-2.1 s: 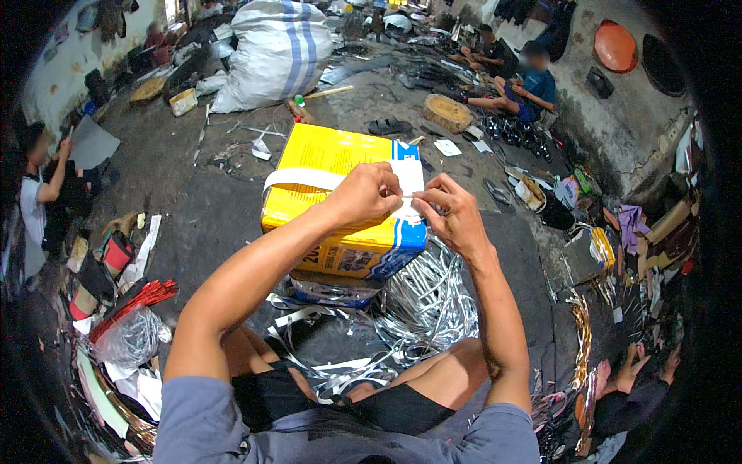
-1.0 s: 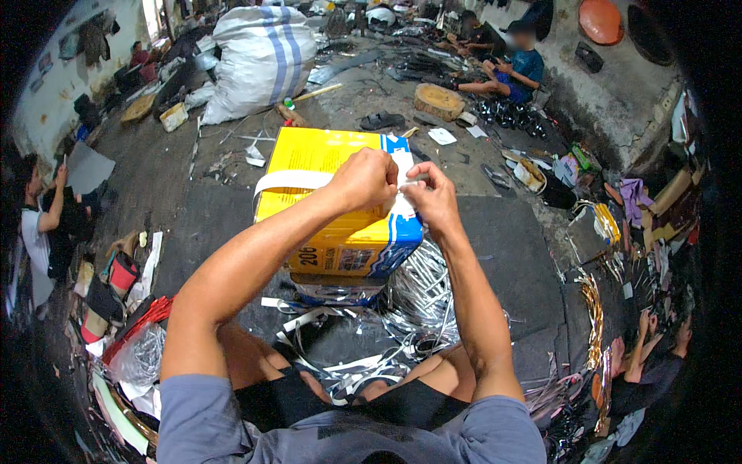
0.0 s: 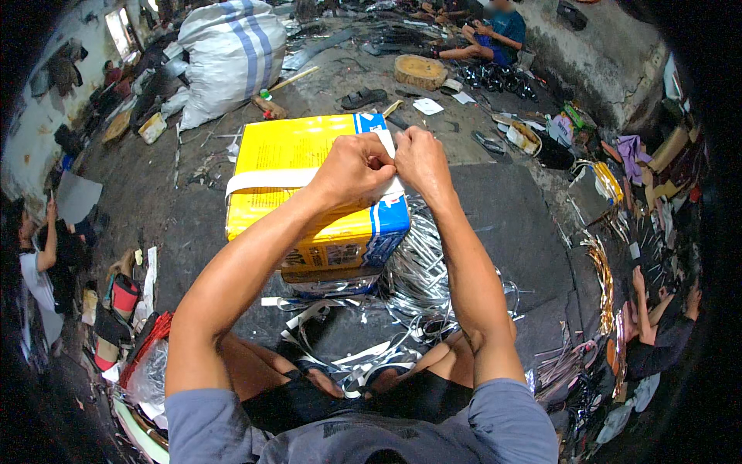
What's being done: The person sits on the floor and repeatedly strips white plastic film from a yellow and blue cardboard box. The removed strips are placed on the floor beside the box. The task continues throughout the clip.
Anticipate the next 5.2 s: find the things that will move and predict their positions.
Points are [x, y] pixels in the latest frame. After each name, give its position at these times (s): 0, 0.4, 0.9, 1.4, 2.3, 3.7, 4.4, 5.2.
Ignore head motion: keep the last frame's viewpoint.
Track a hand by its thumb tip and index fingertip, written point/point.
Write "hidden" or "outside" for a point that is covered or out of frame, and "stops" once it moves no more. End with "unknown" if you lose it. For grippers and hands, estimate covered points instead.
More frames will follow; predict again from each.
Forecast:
white and silver plastic strip: [276, 177] [293, 183] [397, 216] [404, 253] hidden hidden hidden hidden
white and silver plastic strip: hidden hidden hidden hidden hidden [319, 176] [268, 172] [271, 171]
left hand: [391, 169]/[387, 167] [388, 167]/[387, 164] [385, 170]/[385, 169] [384, 176]/[386, 173] [412, 190]/[411, 168] [318, 158]/[314, 122] [377, 177]/[377, 172] [373, 168]/[372, 167]
right hand: [397, 132]/[407, 144] [400, 193]/[399, 201] [405, 257]/[407, 262] [413, 268]/[418, 269] [326, 300]/[326, 301] [379, 173]/[382, 162] [392, 177]/[394, 170] [392, 167]/[394, 163]

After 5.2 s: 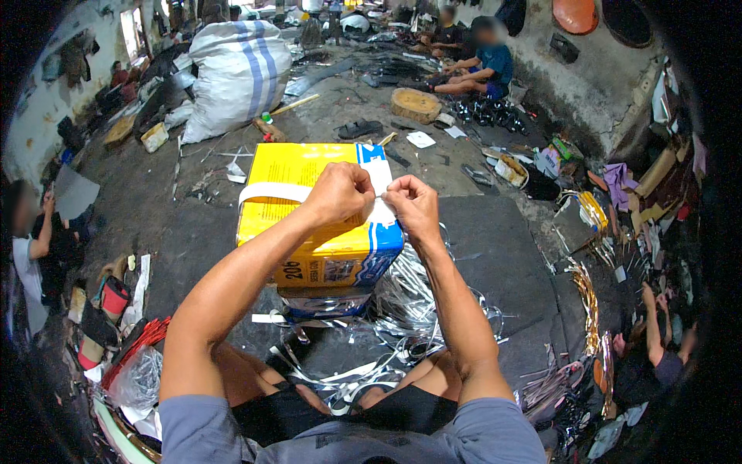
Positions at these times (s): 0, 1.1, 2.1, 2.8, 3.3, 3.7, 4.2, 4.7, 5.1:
white and silver plastic strip: [276, 190] [279, 197] [388, 248] hidden hidden hidden hidden hidden hidden
white and silver plastic strip: hidden hidden hidden hidden hidden [346, 353] [344, 277] [263, 195] [264, 197]
left hand: [370, 195]/[368, 193] [383, 194]/[380, 193] [383, 202]/[387, 201] [402, 215]/[401, 200] [407, 212]/[407, 197] [417, 304]/[432, 259] [261, 311]/[255, 309] [356, 196]/[356, 172] [375, 195]/[371, 189]
right hand: [387, 194]/[389, 191] [392, 172]/[395, 183] [395, 291]/[401, 292] [375, 319]/[378, 322] [302, 344]/[306, 337] [358, 363]/[364, 357] [448, 251]/[449, 256] [373, 192]/[377, 188] [383, 198]/[386, 190]

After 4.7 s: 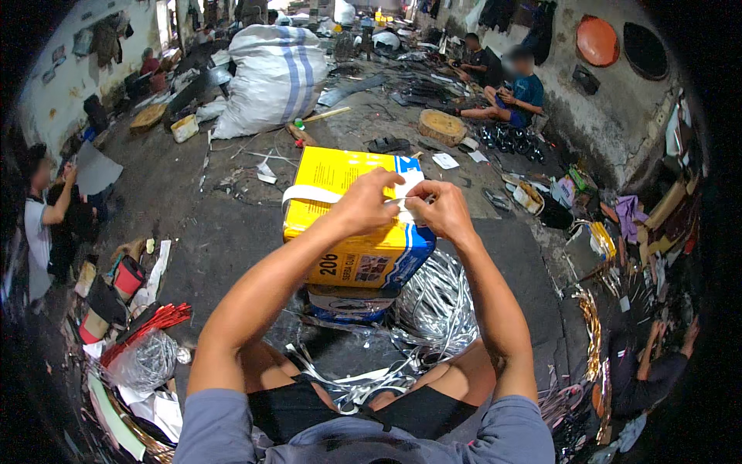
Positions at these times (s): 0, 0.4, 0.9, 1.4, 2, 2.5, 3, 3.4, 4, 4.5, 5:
white and silver plastic strip: [308, 193] [310, 194] [318, 193] [317, 192] [316, 198] [317, 197] [335, 207] [423, 232] [426, 277] hidden hidden
left hand: [396, 204]/[397, 182] [413, 205]/[409, 199] [406, 210]/[405, 207] [404, 207]/[399, 207] [415, 206]/[412, 204] [420, 207]/[417, 204] [423, 205]/[419, 204] [424, 207]/[422, 206] [428, 215]/[428, 212] [435, 221]/[435, 216] [431, 231]/[442, 223]
right hand: [411, 201]/[414, 199] [420, 208]/[423, 201] [422, 214]/[423, 208] [417, 206]/[422, 202] [427, 199]/[426, 213] [426, 185]/[427, 197] [415, 241]/[414, 250] [414, 278]/[417, 283] [418, 311]/[421, 311] [438, 324]/[442, 326] [348, 345]/[354, 334]

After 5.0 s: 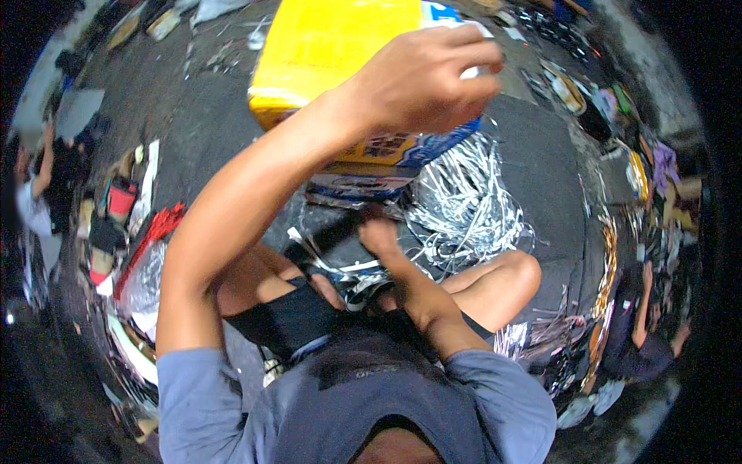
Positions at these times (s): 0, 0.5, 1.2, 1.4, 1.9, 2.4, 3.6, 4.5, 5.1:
white and silver plastic strip: hidden hidden [339, 52] [373, 43] [303, 37] [300, 36] [308, 44] [337, 58] [434, 126]
left hand: [475, 99]/[492, 90] [347, 246]/[357, 198] [227, 54]/[219, 54] [368, 25]/outside [447, 64]/[442, 59] [445, 68]/[441, 62] [460, 66]/[456, 64] [454, 62]/[451, 61] [453, 66]/[451, 63]
right hand: [358, 225]/[366, 212] [340, 262]/[339, 258] [456, 69]/[458, 79] [451, 54]/[448, 49] [462, 70]/[466, 60] [465, 72]/[465, 65] [474, 68]/[472, 77] [432, 127]/[429, 131] [430, 175]/[435, 179]

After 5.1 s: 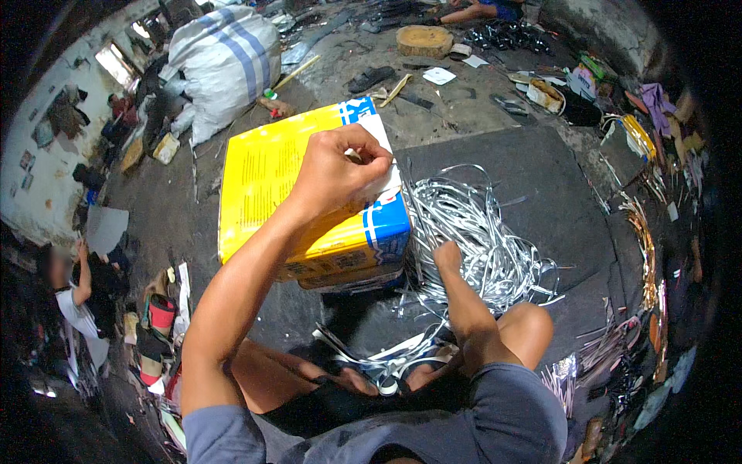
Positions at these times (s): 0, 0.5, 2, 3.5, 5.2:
narrow silver plastic strip: hidden hidden [432, 289] [396, 154] hidden
bunch of white and silver strips: [386, 356] [386, 356] [386, 356] [386, 356] [406, 328]
left hand: [384, 161]/[381, 158] [382, 163]/[384, 160] [339, 350]/[340, 366] [377, 163]/[380, 156] [374, 337]/[373, 296]
right hand: [436, 246]/[443, 247] [451, 255]/[455, 256] [550, 144]/[559, 144] [397, 144]/[413, 160] [395, 311]/[391, 299]

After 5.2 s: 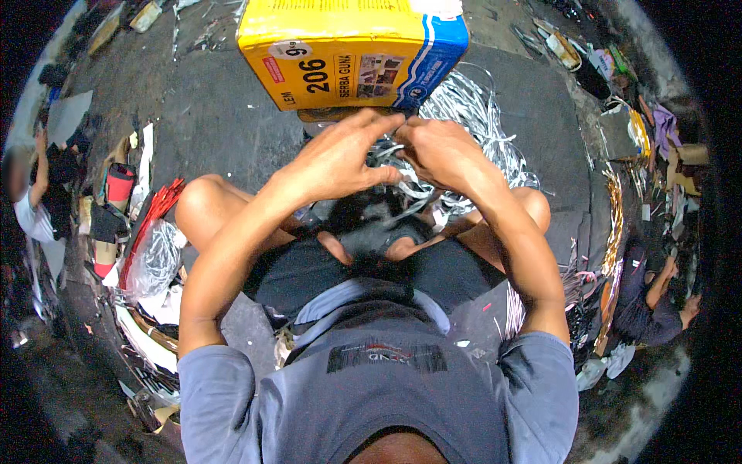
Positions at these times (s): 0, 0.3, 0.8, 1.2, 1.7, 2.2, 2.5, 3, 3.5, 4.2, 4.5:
white and silver plastic strip: hidden [396, 109] [398, 141] [381, 108] [330, 60] outside outside outside outside outside outside
bunch of white and silver strips: [406, 180] [396, 184] [378, 187] stops
left hand: [391, 167]/[398, 120] [375, 146]/[375, 110] [403, 150]/[404, 136] [410, 116]/[416, 98] [187, 67]/[182, 46] outside outside outside outside outside outside
right hand: [406, 151]/[403, 139] [458, 103]/[456, 92] [392, 180]/[386, 120] [364, 181]/[355, 99] [454, 117]/[455, 124] outside outside [452, 2]/outside [448, 1]/outside outside/[456, 11] outside/[450, 8]

